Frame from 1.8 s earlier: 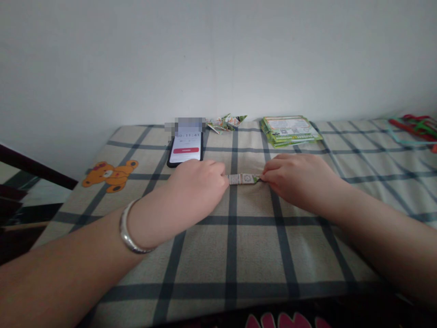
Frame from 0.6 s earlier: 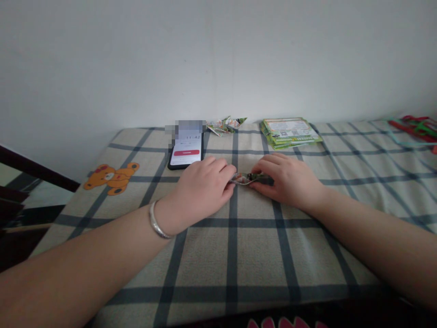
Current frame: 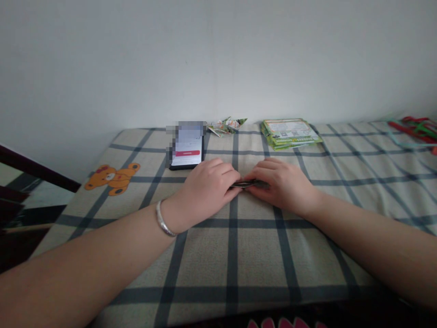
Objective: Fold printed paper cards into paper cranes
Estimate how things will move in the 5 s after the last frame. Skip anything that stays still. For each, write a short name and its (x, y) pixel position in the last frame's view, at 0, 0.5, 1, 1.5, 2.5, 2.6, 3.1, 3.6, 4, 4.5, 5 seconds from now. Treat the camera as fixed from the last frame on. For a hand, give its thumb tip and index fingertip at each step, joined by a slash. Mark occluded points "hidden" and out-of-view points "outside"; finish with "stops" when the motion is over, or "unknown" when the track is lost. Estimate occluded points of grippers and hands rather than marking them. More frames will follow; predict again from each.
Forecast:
folded printed paper crane: (243, 184) (243, 180) (243, 176) (246, 166) (263, 136) (258, 129) (241, 128) (236, 124) stops
green-edged printed paper card: (290, 128) (290, 128) (290, 128) (290, 128) (290, 128) (290, 128) (290, 128) (290, 128) (290, 128) (290, 128) (296, 118)
left hand: (240, 188)/(235, 183) (238, 182)/(233, 182) (232, 176)/(228, 178) (228, 170)/(220, 173) (236, 179)/(235, 178) (236, 180)/(235, 178) (235, 178)/(232, 177) (235, 178)/(232, 178) stops
right hand: (248, 187)/(246, 182) (250, 182)/(253, 183) (254, 175)/(251, 174) (260, 168)/(257, 165) (273, 140)/(274, 142) (270, 135)/(272, 136) (253, 129)/(255, 132) (252, 127)/(248, 126) (276, 132)/(276, 129) (278, 143)/(279, 136) (284, 137)/(280, 140)

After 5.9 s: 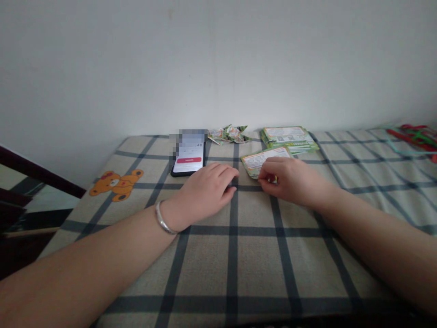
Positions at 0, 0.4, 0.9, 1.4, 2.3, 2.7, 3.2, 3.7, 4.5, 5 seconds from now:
green-edged printed paper card: (266, 161) (257, 172) (255, 175) (254, 176) (253, 174) (254, 176) (254, 176) (254, 177) (253, 177) (249, 178)
left hand: (233, 188)/(237, 179) (238, 194)/(238, 187) (239, 194)/(237, 193) (239, 192)/(239, 193) (236, 182)/(239, 181) (240, 186)/(241, 176) (240, 188)/(240, 174) (239, 186)/(241, 169) (237, 189)/(240, 176) (234, 191)/(239, 173)
right hand: (265, 181)/(264, 183) (251, 194)/(252, 197) (250, 199)/(249, 197) (249, 198)/(248, 197) (249, 193)/(248, 195) (245, 194)/(247, 186) (243, 197)/(247, 185) (246, 198)/(246, 187) (249, 188)/(249, 189) (259, 183)/(258, 183)

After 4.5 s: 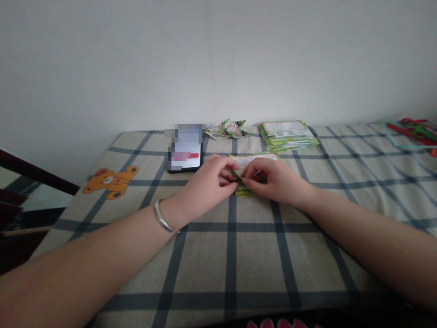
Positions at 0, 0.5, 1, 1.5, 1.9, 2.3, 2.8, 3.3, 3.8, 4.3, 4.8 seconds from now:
green-edged printed paper card: (251, 170) (248, 171) (250, 171) (249, 172) (250, 175) (251, 178) (251, 181) (249, 178) stops
left hand: (235, 185)/(238, 171) (232, 186)/(237, 167) (232, 187)/(234, 183) (239, 195)/(235, 197) (243, 194)/(241, 191) (235, 192)/(239, 179) (234, 188)/(237, 177) (241, 192)/(240, 178) (236, 189)/(239, 178) (238, 185)/(238, 166) (238, 187)/(239, 170)
right hand: (247, 183)/(247, 184) (258, 177)/(257, 178) (268, 195)/(261, 196) (259, 199)/(253, 195) (260, 200)/(257, 201) (263, 206)/(264, 209) (261, 206)/(263, 207) (253, 189)/(257, 189) (257, 184)/(254, 178) (254, 175)/(250, 171) (250, 176)/(252, 167)

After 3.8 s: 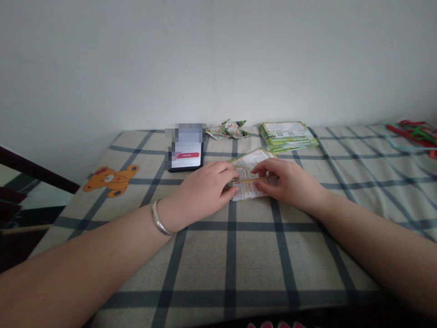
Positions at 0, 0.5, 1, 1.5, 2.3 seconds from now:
left hand: (236, 188)/(239, 176) (238, 183)/(238, 165) (238, 186)/(240, 169) (239, 186)/(238, 167) (240, 189)/(231, 175)
right hand: (257, 182)/(254, 177) (254, 174)/(250, 170) (250, 175)/(252, 166) (247, 177)/(253, 169) (244, 186)/(253, 174)

